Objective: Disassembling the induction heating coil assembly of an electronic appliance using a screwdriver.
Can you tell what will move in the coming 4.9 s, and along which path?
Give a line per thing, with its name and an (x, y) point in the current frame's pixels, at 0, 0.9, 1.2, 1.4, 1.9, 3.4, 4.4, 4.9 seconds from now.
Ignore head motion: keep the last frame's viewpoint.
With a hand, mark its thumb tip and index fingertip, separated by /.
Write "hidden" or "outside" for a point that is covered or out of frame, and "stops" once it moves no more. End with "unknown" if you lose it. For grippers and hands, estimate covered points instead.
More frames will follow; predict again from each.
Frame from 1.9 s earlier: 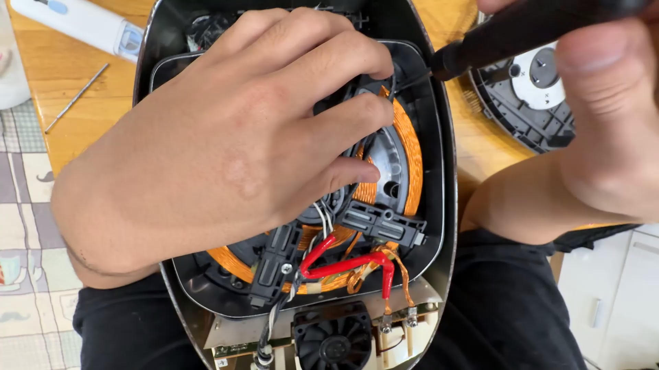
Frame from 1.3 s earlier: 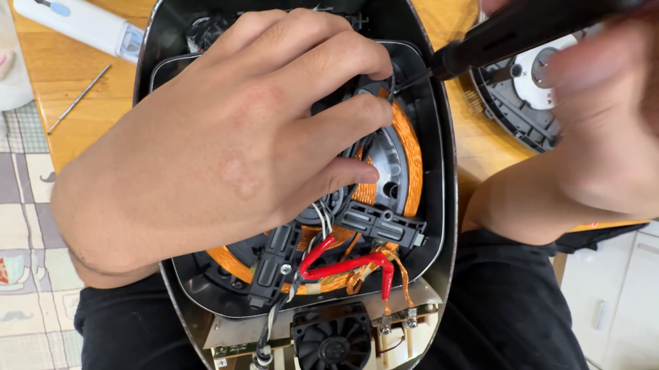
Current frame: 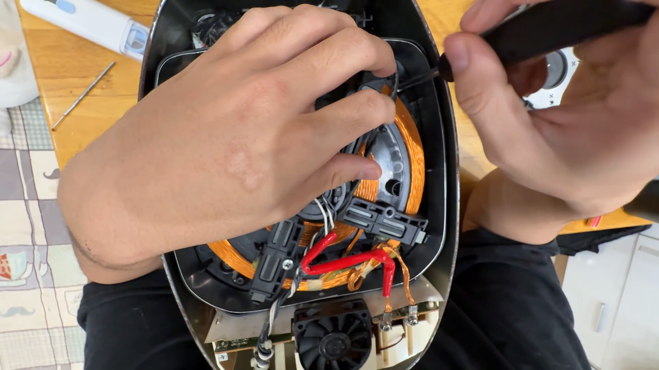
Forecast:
black-handled screwdriver: (520, 39) (517, 57) (511, 51) (489, 29) (505, 29) (503, 24) (497, 14) (495, 15)
left hand: (380, 153)/(372, 114) (381, 154)/(378, 113) (381, 159)/(377, 113) (381, 154)/(374, 112) (377, 158)/(368, 115) (382, 162)/(364, 117) (385, 165)/(363, 119) (382, 160)/(361, 117)
right hand: (462, 42)/outside (453, 61)/(518, 94) (463, 51)/(515, 37) (453, 57)/(512, 42) (641, 33)/(469, 35) (585, 40)/(455, 27) (529, 20)/outside (538, 22)/outside

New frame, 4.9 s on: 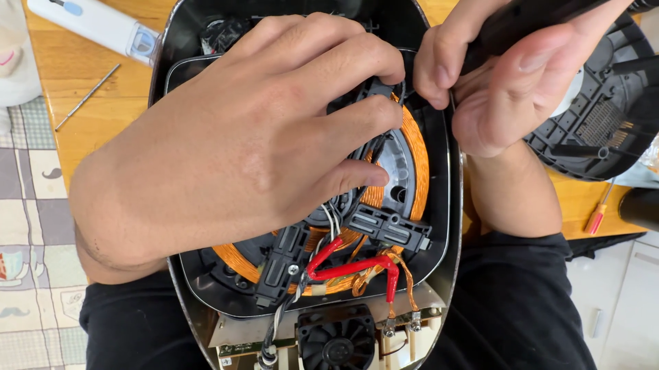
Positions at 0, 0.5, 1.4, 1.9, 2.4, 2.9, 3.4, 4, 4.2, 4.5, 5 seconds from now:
black-handled screwdriver: (505, 31) (497, 36) (517, 37) (510, 32) stops
right hand: (546, 39)/(534, 2) (541, 36)/(528, 0) (522, 66)/(519, 4) (555, 48)/outside (574, 47)/(444, 88) (559, 47)/(475, 45) (569, 40)/(450, 79) (547, 64)/outside (538, 56)/(518, 5) (526, 53)/(522, 1) (550, 59)/(516, 14)

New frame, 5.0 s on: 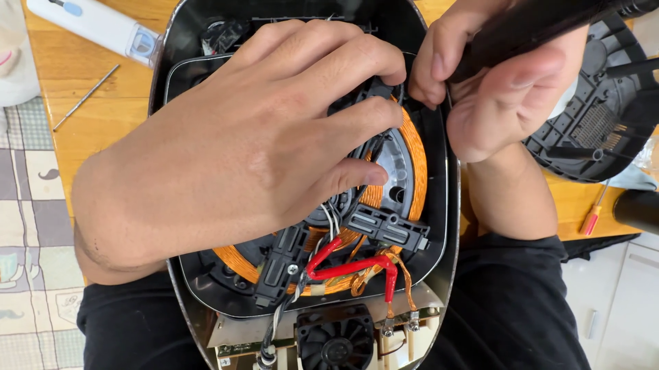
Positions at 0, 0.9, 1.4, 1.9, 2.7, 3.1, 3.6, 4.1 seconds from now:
black-handled screwdriver: (505, 37) (506, 35) (491, 31) (496, 30) (508, 36) (499, 34) (515, 39) (521, 38)
right hand: (544, 60)/(511, 15) (526, 39)/outside (537, 33)/outside (522, 49)/outside (517, 45)/outside (519, 52)/(540, 2) (531, 64)/(573, 18) (516, 67)/(573, 26)

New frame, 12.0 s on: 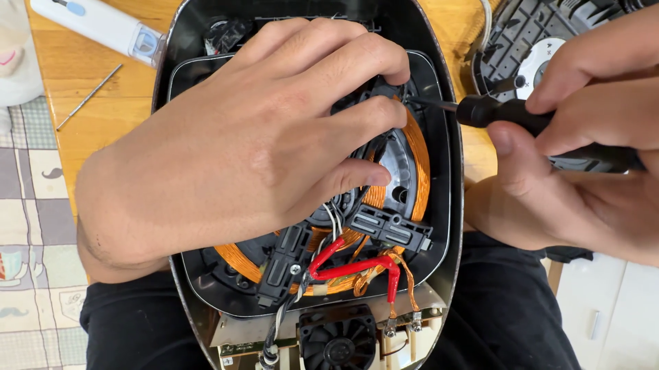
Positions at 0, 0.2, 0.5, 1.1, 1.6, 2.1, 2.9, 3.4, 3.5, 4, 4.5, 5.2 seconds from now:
black-handled screwdriver: hidden hidden hidden (493, 123) (496, 114) (499, 115) (551, 125) (526, 261) (527, 261) (507, 244) (518, 248) (446, 226)
left hand: (389, 170)/(378, 129) (391, 180)/(391, 124) (431, 202)/(410, 94) (473, 178)/(432, 94) (478, 176)/(447, 84) (482, 178)/(445, 87) (444, 150)/(427, 105) (339, 277)/(378, 252) (359, 275)/(381, 254) (412, 294)/(411, 290) (402, 276)/(400, 274) (400, 302)/(381, 302)

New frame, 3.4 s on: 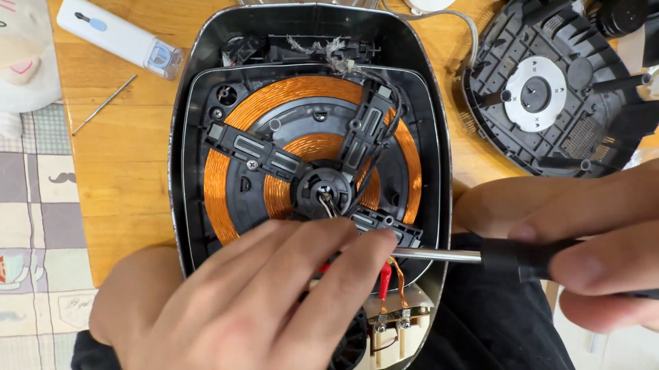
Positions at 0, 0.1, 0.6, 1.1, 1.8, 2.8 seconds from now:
black-handled screwdriver: (520, 259) (520, 257) (500, 240) (509, 243) (441, 220) (403, 236)
left hand: (342, 263)/(378, 238) (360, 261)/(380, 241) (409, 277)/(408, 275) (399, 262)/(398, 261) (398, 284)/(380, 287) (390, 293)/(405, 279)
right hand: (590, 312)/(534, 226) (590, 292)/(532, 226) (529, 260)/(471, 219) (533, 264)/(505, 243) (418, 279)/(411, 236) (411, 271)/(433, 269)

